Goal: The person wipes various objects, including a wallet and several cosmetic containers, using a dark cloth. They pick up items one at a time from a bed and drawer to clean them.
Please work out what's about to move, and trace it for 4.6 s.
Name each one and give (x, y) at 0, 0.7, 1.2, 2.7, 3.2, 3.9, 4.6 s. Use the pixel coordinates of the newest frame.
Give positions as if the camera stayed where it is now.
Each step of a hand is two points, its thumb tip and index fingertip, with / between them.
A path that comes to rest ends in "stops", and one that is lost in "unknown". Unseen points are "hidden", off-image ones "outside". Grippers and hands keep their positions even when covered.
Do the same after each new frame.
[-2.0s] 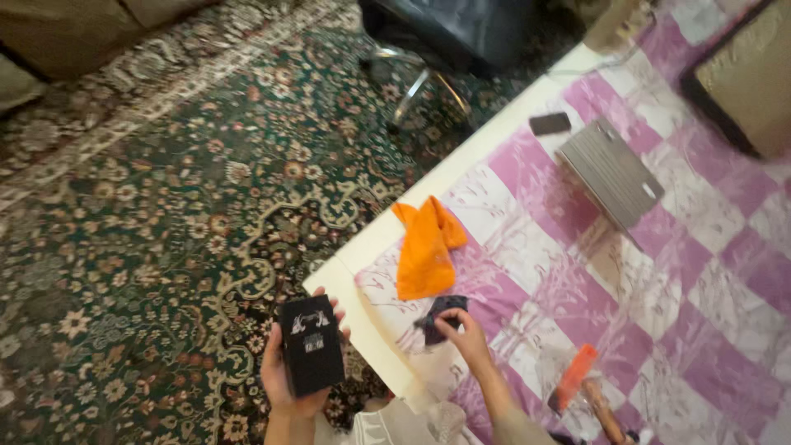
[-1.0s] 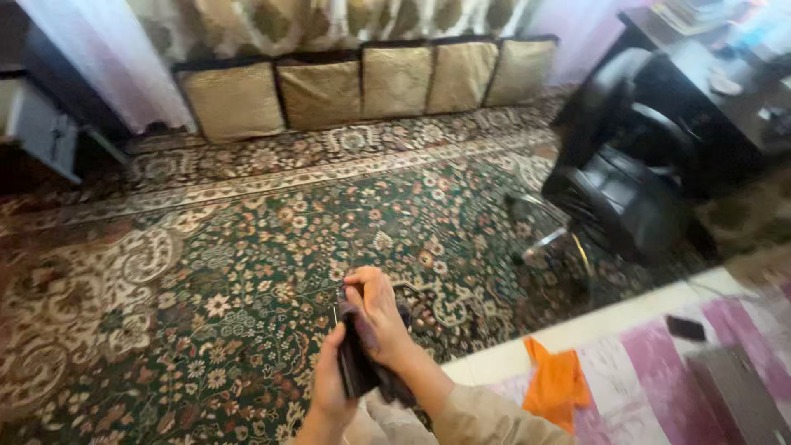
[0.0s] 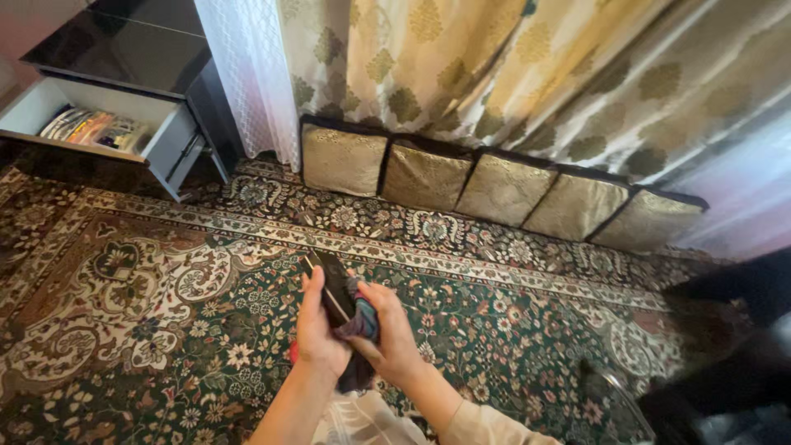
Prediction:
black rectangular case: (331, 290) (321, 145) (287, 109) (277, 120) (251, 127) (256, 126) (268, 137)
dark purple cloth: (360, 324) (372, 179) (278, 175) (312, 157) (267, 168) (267, 158) (305, 148)
left hand: (313, 274)/(338, 271) (299, 145)/(314, 135) (260, 119)/(262, 95) (274, 126)/(264, 103) (235, 153)/(243, 153) (218, 140)/(234, 114) (232, 126)/(270, 120)
right hand: (344, 337)/(362, 285) (314, 165)/(322, 132) (284, 139)/(275, 114) (282, 80)/(283, 83) (247, 101)/(251, 96) (273, 118)/(277, 113) (300, 143)/(313, 118)

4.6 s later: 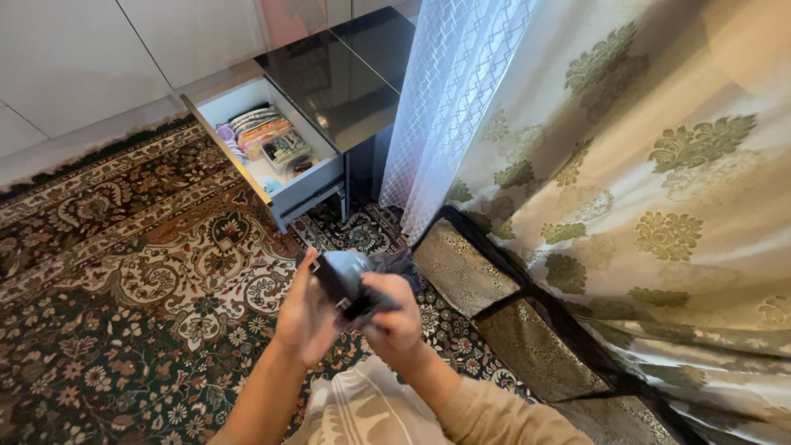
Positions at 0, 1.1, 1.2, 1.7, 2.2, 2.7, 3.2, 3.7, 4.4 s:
black rectangular case: (340, 278) (360, 295) (359, 292) (354, 300) (304, 305) (239, 272) (202, 230) (192, 174) (211, 168)
dark purple cloth: (383, 287) (390, 330) (390, 327) (426, 282) (379, 315) (333, 206) (339, 156) (281, 158) (281, 158)
left hand: (306, 254)/(356, 255) (333, 305)/(367, 235) (325, 296)/(361, 234) (339, 284)/(362, 246) (291, 296)/(313, 259) (215, 269)/(246, 234) (190, 238)/(197, 225) (164, 201)/(158, 201) (147, 296)/(153, 291)
right hand: (367, 308)/(393, 300) (345, 356)/(424, 259) (349, 360)/(406, 254) (356, 282)/(364, 266) (319, 313)/(319, 297) (315, 202)/(319, 197) (292, 151)/(291, 143) (205, 185)/(206, 191) (223, 182)/(231, 173)

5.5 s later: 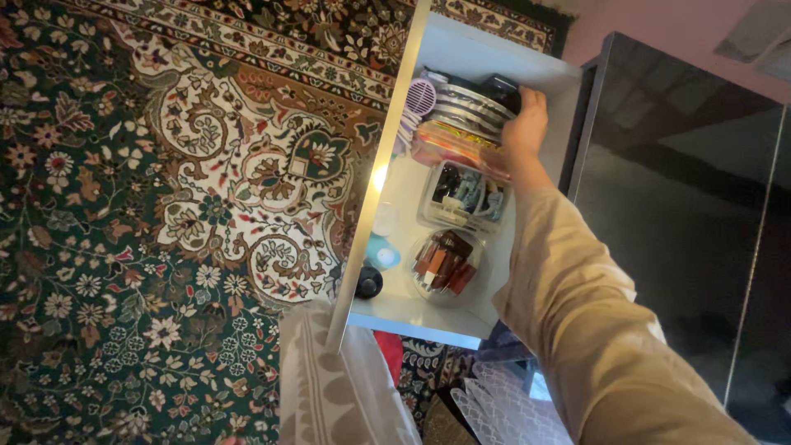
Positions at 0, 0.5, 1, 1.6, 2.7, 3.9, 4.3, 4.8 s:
black rectangular case: (502, 94) (464, 115) (464, 115) (464, 115) hidden hidden hidden hidden
dark purple cloth: (504, 339) (504, 339) (474, 261) outside outside outside outside outside
left hand: (251, 424)/(255, 418) (239, 444)/(245, 436) outside outside outside unknown
right hand: (521, 118)/(521, 88) (441, 194)/(440, 183) (475, 285)/(484, 260) outside outside unknown

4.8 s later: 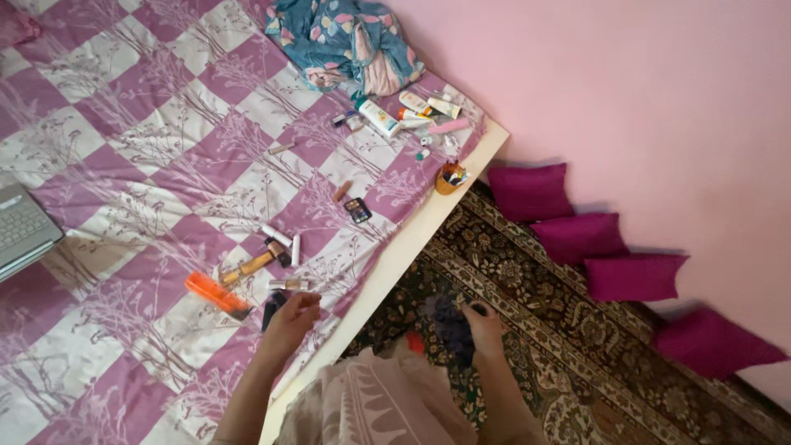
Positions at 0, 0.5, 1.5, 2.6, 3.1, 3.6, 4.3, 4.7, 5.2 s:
dark purple cloth: (452, 326) (414, 230) (439, 256) (267, 191) (306, 168) (278, 218) (261, 317) (278, 287) (307, 291)
clear plastic container: hidden hidden (198, 333) (267, 226) (316, 222) (267, 272) (229, 315) (244, 318) (277, 331)
left hand: (315, 310)/(318, 301) (276, 308)/(273, 302) (242, 343)/(236, 335) (265, 230)/(267, 209) (312, 219)/(312, 210) (258, 270)/(283, 262) (253, 317)/(268, 327) (262, 326)/(272, 304) (310, 351)/(294, 356)
right hand: (465, 308)/(474, 310) (419, 214)/(424, 212) (442, 237)/(443, 241) (295, 206)/(260, 180) (336, 213)/(308, 184) (319, 293)/(288, 262) (253, 325)/(225, 288) (276, 227)/(243, 223) (265, 255)/(246, 246)

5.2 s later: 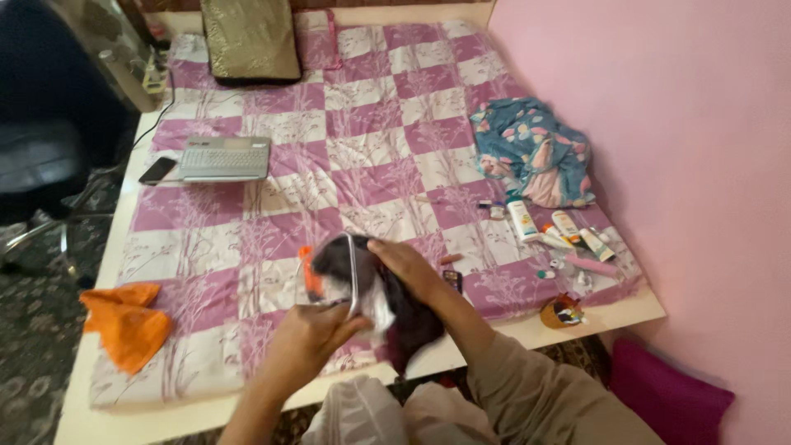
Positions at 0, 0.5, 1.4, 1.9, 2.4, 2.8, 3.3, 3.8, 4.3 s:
dark purple cloth: (389, 297) (405, 336) (345, 333) (385, 317) (372, 282) (403, 305) (437, 293) (434, 306) (423, 298)
clear plastic container: (350, 294) (335, 375) (331, 314) (366, 300) (392, 295) (429, 300) (452, 287) (460, 299) (446, 298)
left hand: (360, 326)/(347, 324) (337, 321)/(334, 335) (294, 317)/(306, 287) (353, 289)/(327, 272) (385, 288)/(346, 277) (433, 320)/(349, 282) (477, 320)/(386, 284) (487, 340)/(401, 283) (473, 329)/(385, 281)
right hand: (380, 246)/(373, 236) (415, 286)/(402, 281) (373, 409)/(344, 363) (392, 356)/(366, 336) (373, 319)/(365, 302) (420, 291)/(394, 273) (462, 317)/(429, 247) (447, 288)/(412, 262) (439, 261)/(398, 268)

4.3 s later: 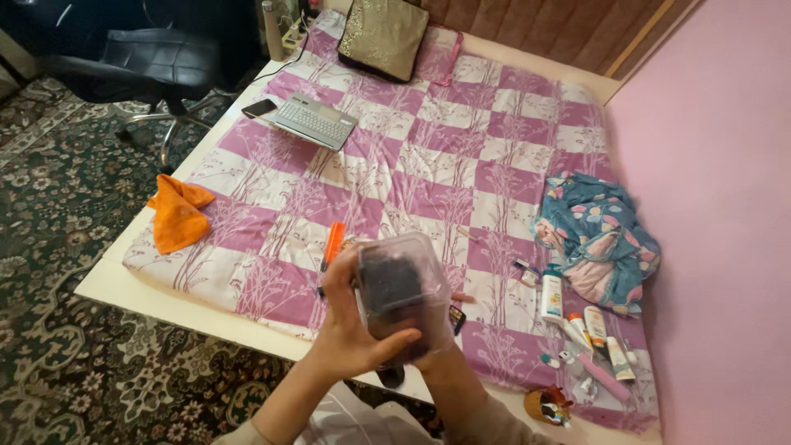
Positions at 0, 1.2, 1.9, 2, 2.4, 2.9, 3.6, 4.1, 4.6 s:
dark purple cloth: (392, 297) (389, 268) (374, 260) (363, 262) (376, 275) (381, 264) (376, 256) (355, 281) (378, 295)
clear plastic container: (402, 297) (333, 283) (321, 279) (317, 278) (328, 261) (328, 279) (332, 280) (341, 254) (366, 273)
left hand: (414, 336)/(356, 256) (376, 312)/(360, 257) (361, 298)/(340, 250) (363, 294)/(339, 248) (358, 278)/(300, 225) (329, 286)/(314, 227) (323, 269)/(322, 230) (277, 250)/(309, 229) (331, 277)/(305, 235)
right hand: (420, 270)/(384, 261) (378, 274)/(393, 265) (359, 253)/(377, 243) (354, 268)/(371, 255) (376, 253)/(379, 239) (372, 285)/(376, 249) (393, 252)/(386, 242) (369, 295)/(343, 279) (394, 281)/(384, 283)

